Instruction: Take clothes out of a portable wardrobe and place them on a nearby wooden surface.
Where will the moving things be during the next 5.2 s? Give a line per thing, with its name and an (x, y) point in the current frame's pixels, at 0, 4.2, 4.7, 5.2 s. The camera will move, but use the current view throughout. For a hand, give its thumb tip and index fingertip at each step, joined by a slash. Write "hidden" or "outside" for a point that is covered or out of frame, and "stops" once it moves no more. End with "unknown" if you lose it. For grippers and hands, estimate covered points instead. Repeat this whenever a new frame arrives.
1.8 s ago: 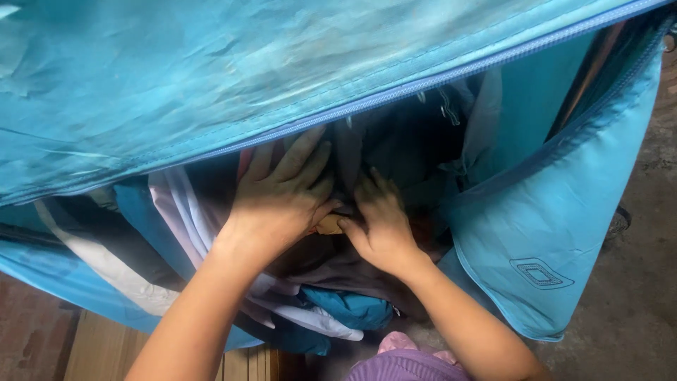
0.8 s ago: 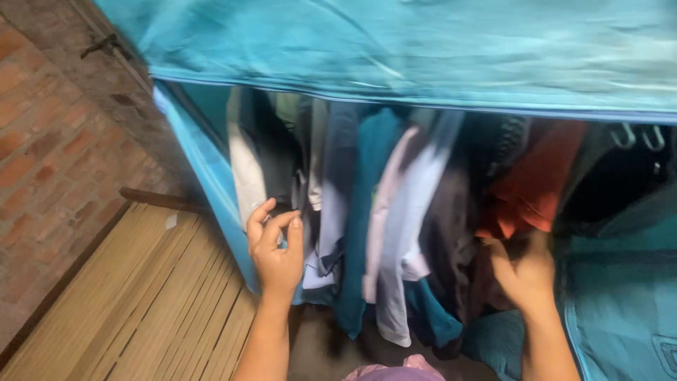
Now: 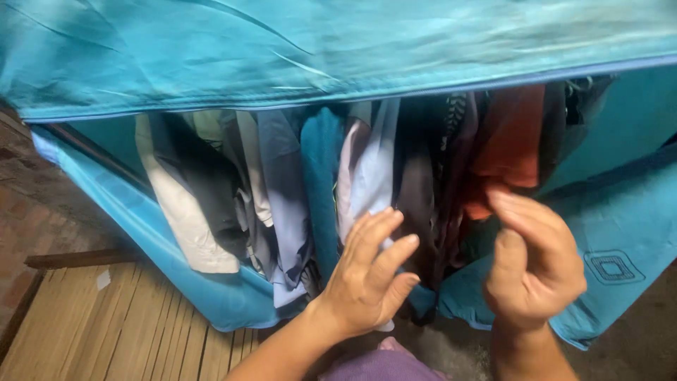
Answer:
light blue collared shirt on hanger: (374, 169) hidden hidden (471, 142)
dark teal shirt on hanger: (320, 180) hidden hidden (400, 165)
pale lilac shirt: (350, 169) hidden hidden (450, 172)
left hand: (418, 282)/(414, 243) (206, 197)/(195, 191) (272, 184)/(271, 170) (317, 206)/(309, 182)

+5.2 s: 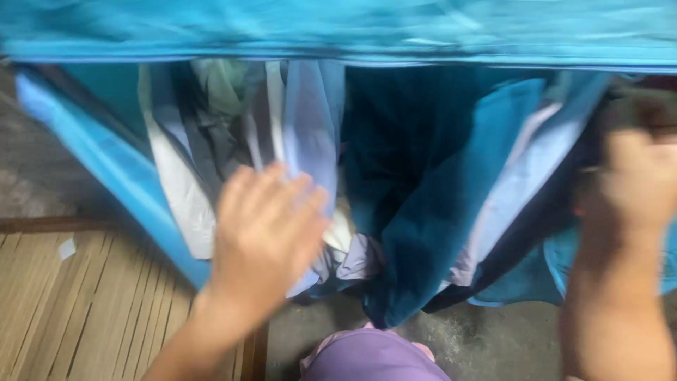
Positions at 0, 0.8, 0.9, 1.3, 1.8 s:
light blue collared shirt on hanger: (529, 169) (376, 192) (368, 193) (389, 209) (388, 214)
dark teal shirt on hanger: (434, 185) (214, 145) (198, 144) (244, 155) (244, 155)
dark gray garment: hidden (476, 206) (480, 207) (423, 221) (473, 227)
pale lilac shirt: (497, 201) (297, 223) (285, 224) (274, 155) (288, 157)
left hand: (329, 226)/(322, 197) (338, 173)/(330, 134) (325, 172)/(315, 132) (402, 140)/(399, 121) (410, 88)/(403, 81)

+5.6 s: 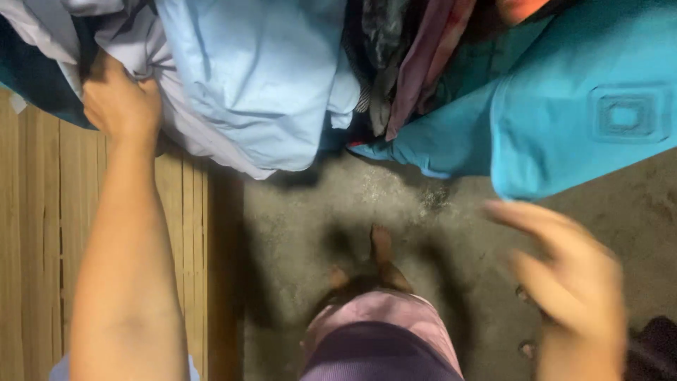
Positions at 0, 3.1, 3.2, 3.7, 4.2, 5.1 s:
light blue collared shirt on hanger: (254, 74) hidden hidden hidden hidden outside
right hand: (464, 233)/(448, 194) (373, 139)/(374, 106) (350, 139)/(350, 113) (381, 145)/(383, 130) (375, 171)/(347, 155) outside

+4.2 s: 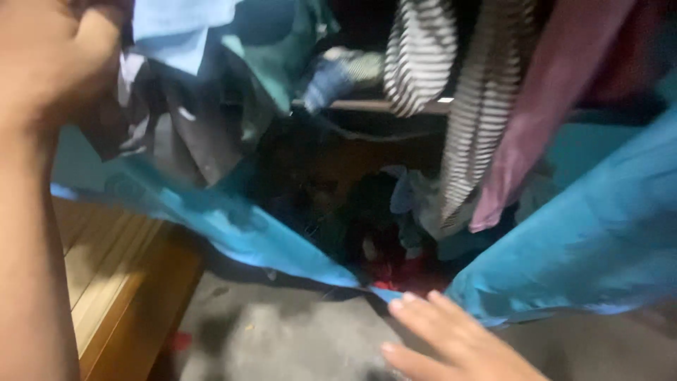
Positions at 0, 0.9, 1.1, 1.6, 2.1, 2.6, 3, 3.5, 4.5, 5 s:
right hand: (425, 368)/(391, 337) (511, 172)/(553, 123) (477, 199)/(506, 163) (441, 274)/(442, 162) unknown

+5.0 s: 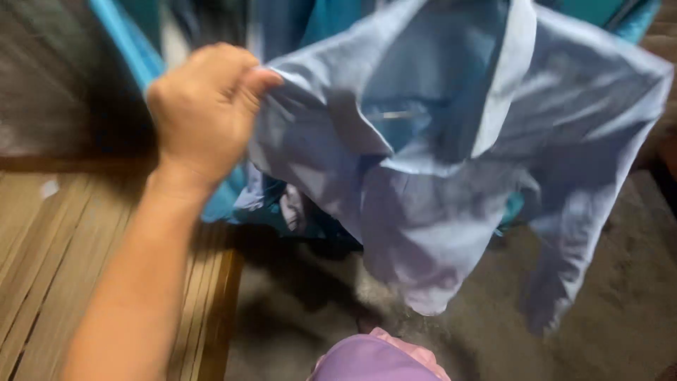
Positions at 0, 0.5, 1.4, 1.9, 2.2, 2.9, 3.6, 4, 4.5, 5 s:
light blue collared shirt on hanger: (444, 169) (274, 201) (99, 259) (28, 237) (16, 244) outside (15, 209) (60, 246) (88, 256) (112, 235)

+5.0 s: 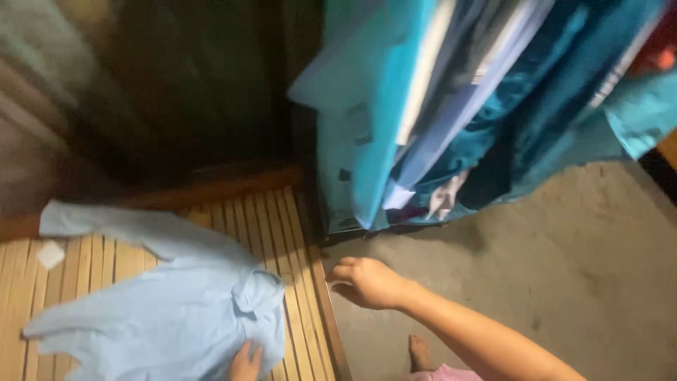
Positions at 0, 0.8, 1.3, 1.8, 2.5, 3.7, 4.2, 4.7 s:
light blue collared shirt on hanger: (175, 315) (486, 221) stops
dark teal shirt on hanger: (550, 95) (550, 95) (550, 95) (550, 95) (502, 63) (538, 67) (547, 139) (555, 197)
left hand: (263, 343)/(251, 333) (540, 118)/(539, 80) outside outside outside outside (634, 39)/outside (568, 145)/(552, 142)
right hand: (340, 293)/(332, 281) outside outside outside outside (641, 8)/(617, 1) unknown

